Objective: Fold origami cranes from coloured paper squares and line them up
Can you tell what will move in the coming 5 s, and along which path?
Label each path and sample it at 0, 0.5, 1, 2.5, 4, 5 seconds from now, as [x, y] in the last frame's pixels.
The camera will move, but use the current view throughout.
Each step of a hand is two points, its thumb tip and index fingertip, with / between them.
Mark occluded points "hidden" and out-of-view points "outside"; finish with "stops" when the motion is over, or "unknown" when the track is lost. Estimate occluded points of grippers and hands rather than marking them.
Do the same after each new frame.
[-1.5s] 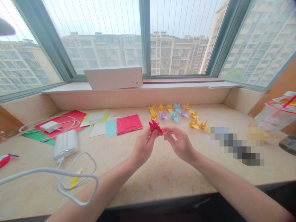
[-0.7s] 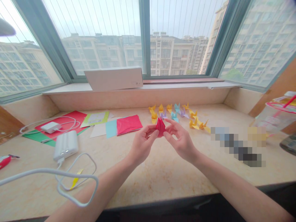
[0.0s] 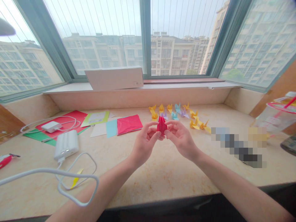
red origami crane, partly folded: [162, 126] [162, 126] [162, 126] [161, 127] [157, 133] [158, 133]
left hand: [162, 133]/[159, 125] [162, 133]/[162, 134] [164, 135]/[158, 124] [163, 133]/[162, 133] [165, 138]/[159, 130] [163, 137]/[161, 128]
right hand: [165, 132]/[165, 126] [167, 132]/[164, 135] [165, 133]/[166, 129] [164, 131]/[161, 126] [162, 132]/[162, 125] [164, 131]/[165, 131]

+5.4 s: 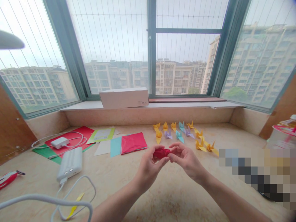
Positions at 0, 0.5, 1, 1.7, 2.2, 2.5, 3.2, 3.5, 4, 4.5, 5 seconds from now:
red origami crane, partly folded: [161, 154] [161, 154] [164, 152] [164, 152] [165, 149] [166, 148] [167, 149] [167, 151] [167, 150] stops
left hand: [170, 158]/[165, 150] [170, 158]/[166, 151] [169, 160]/[167, 147] [167, 158]/[166, 146] [168, 156]/[158, 137] [167, 154]/[159, 140] [167, 159]/[169, 154] [166, 158]/[168, 156] [169, 157]/[169, 157] [169, 155]/[165, 155] [168, 153]/[164, 146]
right hand: [169, 156]/[169, 149] [168, 156]/[165, 150] [169, 153]/[168, 152] [168, 155]/[169, 154] [168, 155]/[166, 152] [168, 154]/[166, 152] [170, 152]/[169, 155] [168, 154]/[167, 156] [169, 153]/[168, 155] [170, 153]/[168, 156] [171, 153]/[169, 152]

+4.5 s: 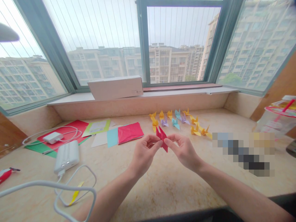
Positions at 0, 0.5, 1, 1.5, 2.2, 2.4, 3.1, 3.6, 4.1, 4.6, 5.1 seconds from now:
red origami crane, partly folded: [162, 137] [163, 136] [162, 140] [162, 140] [163, 140] [162, 141] [162, 144] stops
left hand: [164, 142]/[161, 141] [163, 140]/[159, 134] [160, 139]/[162, 136] [158, 139]/[161, 134] [163, 145]/[162, 142] [160, 142]/[161, 144] [161, 141]/[161, 140] [163, 144]/[161, 144] [164, 143]/[160, 136] [161, 139]/[161, 140] [162, 139]/[160, 136]
right hand: [164, 140]/[163, 142] [166, 140]/[164, 139] [169, 140]/[164, 140] [167, 143]/[162, 137] [168, 140]/[165, 140] [167, 140]/[165, 140] [165, 141]/[164, 138] [166, 140]/[166, 140] [165, 141]/[166, 136] [163, 142]/[161, 139] [164, 139]/[163, 142]

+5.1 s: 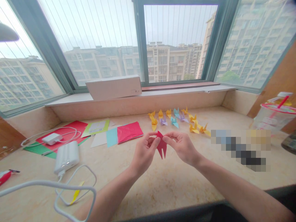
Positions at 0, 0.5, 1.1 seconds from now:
red origami crane, partly folded: [161, 144] [161, 146] [161, 131]
left hand: [161, 138]/[159, 135] [159, 137]/[157, 129] [161, 138]/[162, 136]
right hand: [163, 138]/[161, 140] [163, 139]/[162, 134] [164, 139]/[160, 141]

